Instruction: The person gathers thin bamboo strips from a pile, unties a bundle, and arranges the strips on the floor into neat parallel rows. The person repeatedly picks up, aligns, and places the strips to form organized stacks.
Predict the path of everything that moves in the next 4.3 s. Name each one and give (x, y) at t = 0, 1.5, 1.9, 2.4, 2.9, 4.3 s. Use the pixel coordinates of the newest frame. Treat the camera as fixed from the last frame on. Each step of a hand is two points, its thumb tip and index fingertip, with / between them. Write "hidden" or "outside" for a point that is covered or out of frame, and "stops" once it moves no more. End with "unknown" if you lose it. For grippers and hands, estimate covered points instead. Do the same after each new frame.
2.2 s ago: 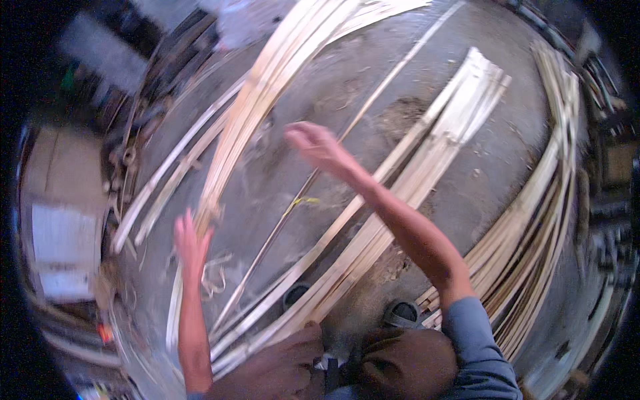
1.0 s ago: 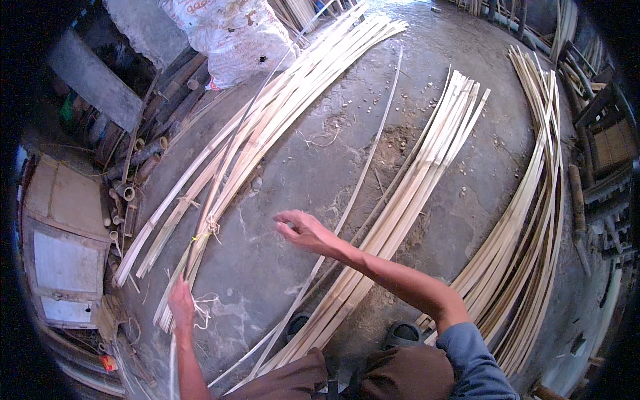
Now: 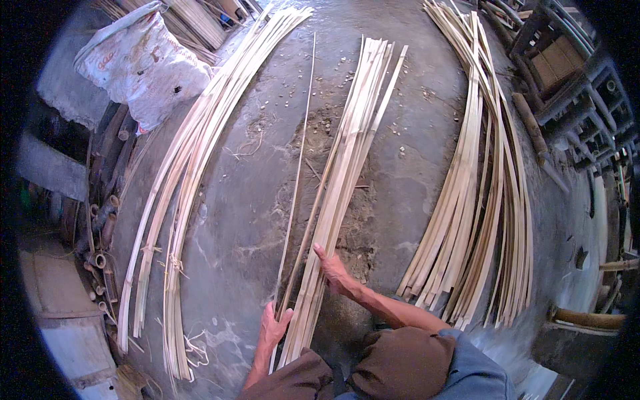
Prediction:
loose bundle of bamboo strips: (332, 205) (337, 217) (297, 246) outside hidden (615, 265)
left hand: (292, 312)/(274, 302) (311, 325)/(309, 313) (232, 349)/(221, 321) unknown
right hand: (315, 246)/(312, 249) (306, 231)/(289, 235) (225, 187)/(207, 193) unknown

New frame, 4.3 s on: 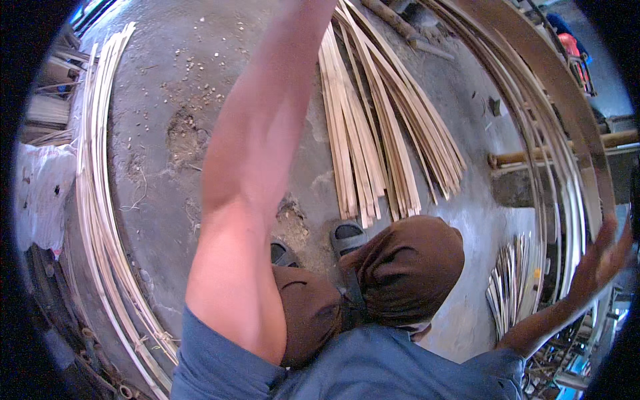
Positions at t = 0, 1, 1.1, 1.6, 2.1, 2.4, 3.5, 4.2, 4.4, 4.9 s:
loose bundle of bamboo strips: (535, 105) (324, 76) (302, 88) (287, 117) (304, 113) (310, 104) (312, 109) (304, 104) (314, 105) (298, 99)
left hand: outside (280, 4)/(300, 12) (268, 36)/(282, 45) (312, 151)/(318, 153) (323, 119)/(325, 124) (315, 100)/(316, 108) (325, 127)/(341, 123) (329, 121)/(327, 118) (335, 117)/(332, 112) (313, 102)/(313, 107)
right hand: (607, 214)/(626, 181) (401, 196)/(372, 208) (381, 188)/(354, 207) (343, 204)/(347, 204) (385, 248)/(390, 217) (364, 242)/(365, 229) (392, 247)/(396, 222) (382, 245)/(378, 235) (379, 249)/(376, 241) (374, 242)/(367, 242)

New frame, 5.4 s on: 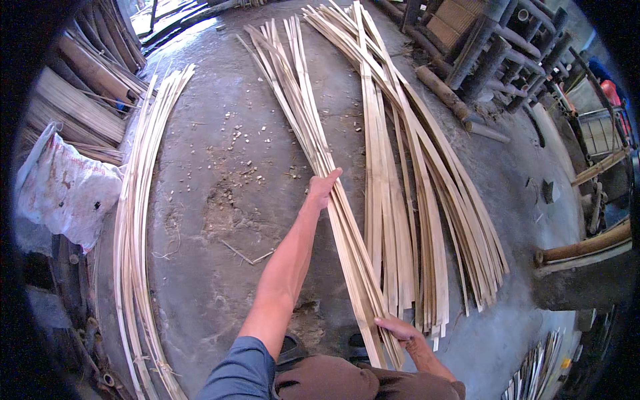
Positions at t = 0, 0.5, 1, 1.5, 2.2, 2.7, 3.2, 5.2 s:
loose bundle of bamboo strips: (335, 195) (348, 202) (323, 198) (336, 200) (336, 202) (305, 207) (311, 203) (330, 211)
left hand: (340, 167)/(338, 175) (350, 184)/(354, 186) (337, 190)/(321, 193) (324, 189)/(348, 203) (296, 195)/(344, 190) (283, 205)/(323, 201) (302, 203)/(323, 199) (324, 202)/(325, 202)
right hand: (375, 318)/(370, 324) (378, 313)/(352, 309) (354, 342)/(363, 317) (344, 337)/(348, 329) (351, 346)/(357, 324) (339, 341)/(338, 325) (354, 337)/(360, 311) (349, 323)/(366, 292)

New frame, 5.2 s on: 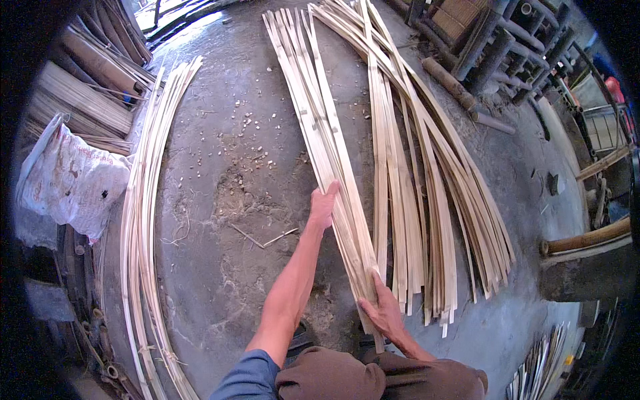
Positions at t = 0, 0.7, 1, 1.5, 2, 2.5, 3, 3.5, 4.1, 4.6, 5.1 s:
loose bundle of bamboo strips: (342, 190) (355, 200) (350, 216) stops
flat bamboo strip: hidden hidden hidden hidden hidden hidden (323, 222) (264, 216) (270, 206) (275, 216) (279, 225)
flat bamboo strip: hidden hidden hidden hidden hidden hidden hidden hidden (336, 199) (285, 217) (288, 225)
left hand: (336, 183)/(336, 184) (345, 341)/(343, 330) (338, 396)/(339, 383) outside/(339, 391) outside/(353, 397) outside/(334, 386) (327, 338)/(329, 320) (294, 300)/(301, 297) (292, 283)/(299, 285) (304, 294)/(312, 294) (312, 299)/(313, 297)
right hand: (360, 303)/(377, 272) (355, 265)/(357, 257) (312, 293)/(318, 292) (322, 347)/(330, 348) (355, 341)/(359, 341) (385, 302)/(391, 292) (350, 332)/(345, 330) (391, 265)/(399, 256) (361, 294)/(363, 287) (324, 319)/(326, 303) (353, 289)/(356, 275)

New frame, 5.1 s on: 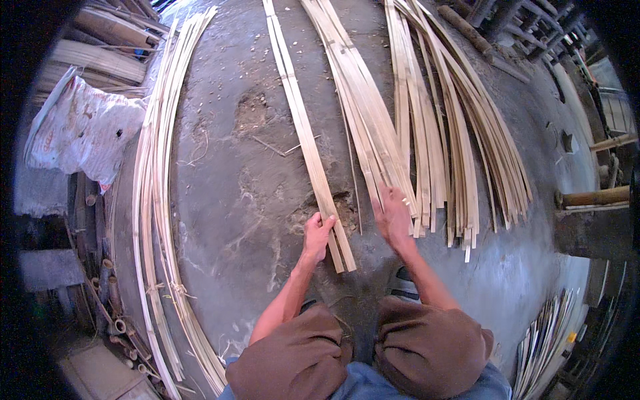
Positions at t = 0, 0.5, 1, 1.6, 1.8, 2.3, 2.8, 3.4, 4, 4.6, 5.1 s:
flat bamboo strip: (302, 140) (301, 132) (301, 131) (302, 130) (304, 131) (300, 129) (303, 148) (303, 152) (299, 136) (292, 130) (290, 128)
flat bamboo strip: (311, 140) (307, 131) (304, 129) (307, 128) (309, 130) (304, 127) (310, 149) (310, 153) (305, 134) (296, 127) (296, 127)
flat bamboo strip: hidden hidden (372, 111) (318, 127) (320, 129) (316, 126) (328, 147) (323, 151) (320, 133) (328, 120) (303, 125)
left hand: (333, 218)/(334, 216) (336, 218)/(336, 216) (339, 217)/(339, 214) (339, 216)/(341, 212) (339, 216)/(342, 212) (335, 217)/(336, 215) (330, 219)/(332, 215) (333, 220)/(332, 216) (333, 219)/(336, 218) (313, 209)/(317, 213) (312, 202)/(313, 206)
right hand: (376, 204)/(380, 189) (396, 189)/(402, 182) (397, 186)/(402, 172) (355, 231)/(358, 216) (355, 231)/(357, 216) (350, 243)/(354, 219) (350, 244)/(350, 224) (374, 227)/(383, 222) (347, 244)/(351, 238) (357, 232)/(359, 230) (332, 232)/(337, 213)

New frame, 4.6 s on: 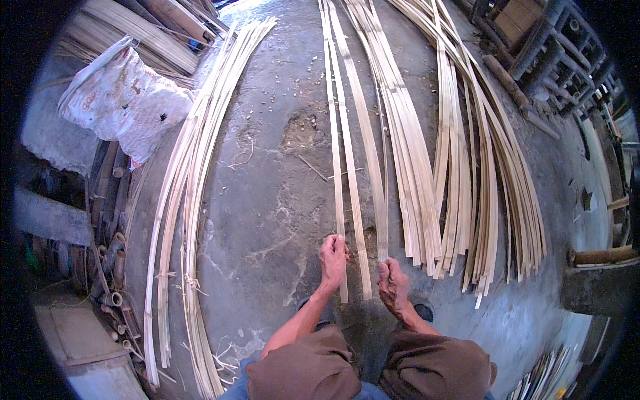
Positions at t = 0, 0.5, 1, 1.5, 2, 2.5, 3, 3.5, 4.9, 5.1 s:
flat bamboo strip: (350, 158) (350, 158) (350, 158) (341, 160) (336, 159) stops
flat bamboo strip: (372, 155) (347, 155) (349, 158) (351, 160) (351, 162) (350, 159) (359, 162) (360, 163) (354, 158) (357, 159)
flat bamboo strip: hidden hidden hidden hidden (391, 161) (377, 157) (370, 162) (369, 163) (363, 158) (366, 159)
flat bamboo strip: hidden hidden hidden hidden hidden hidden hidden hidden (411, 150) (391, 156)
left hand: (343, 236)/(345, 240) (343, 229)/(343, 233) (342, 237)/(343, 242) (344, 244)/(341, 251) (338, 244)/(326, 233) (368, 245)/(356, 218) (373, 238)/(363, 220) (372, 240)/(372, 231) (373, 243)/(371, 244) (374, 243)/(373, 242)
right hand: (382, 265)/(383, 263) (358, 260)/(365, 243) (354, 266)/(360, 247) (348, 271)/(352, 252) (392, 234)/(396, 234) (388, 254)/(393, 239) (381, 258)/(385, 243) (383, 264)/(386, 249) (418, 237)/(427, 222) (397, 252)/(405, 238)

